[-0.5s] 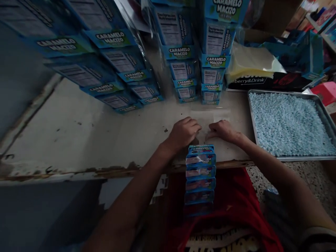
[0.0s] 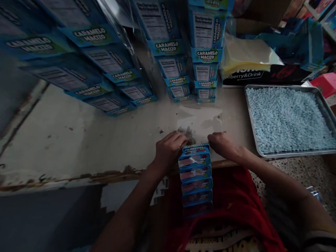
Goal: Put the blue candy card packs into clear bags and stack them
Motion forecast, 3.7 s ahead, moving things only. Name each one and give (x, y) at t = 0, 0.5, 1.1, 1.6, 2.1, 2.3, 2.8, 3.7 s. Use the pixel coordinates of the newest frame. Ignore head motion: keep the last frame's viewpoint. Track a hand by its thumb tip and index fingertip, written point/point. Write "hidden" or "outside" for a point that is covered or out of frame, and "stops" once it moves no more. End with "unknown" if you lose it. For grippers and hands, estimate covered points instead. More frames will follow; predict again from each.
tray of blue candy card packs: (196, 180) (196, 177) (195, 177) (197, 172) (196, 171) (198, 172) (200, 176) (200, 173)
clear plastic bag: (201, 126) (193, 122) (182, 124) (189, 126) (190, 127) (192, 130) (195, 142) (197, 149)
left hand: (186, 137)/(186, 141) (170, 154)/(175, 152) (174, 162)/(172, 160) (177, 151)/(177, 149) (181, 153)/(180, 142) (181, 155)/(180, 143) (188, 164)/(184, 156) unknown
right hand: (212, 140)/(211, 142) (209, 143)/(208, 148) (209, 152)/(205, 153) (207, 143)/(208, 143) (211, 146)/(211, 148) (210, 148)/(212, 152) (214, 158)/(217, 164) (215, 161)/(216, 163)

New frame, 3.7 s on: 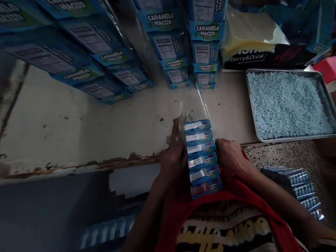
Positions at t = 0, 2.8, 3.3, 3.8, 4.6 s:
tray of blue candy card packs: (202, 158) (171, 144) (45, 43) hidden hidden
clear plastic bag: (198, 137) (169, 138) (34, 30) hidden hidden
right hand: (216, 147)/(217, 149) (187, 143)/(179, 112) (188, 129)/(187, 126) (189, 127)/(190, 128) (185, 145)/(173, 135)

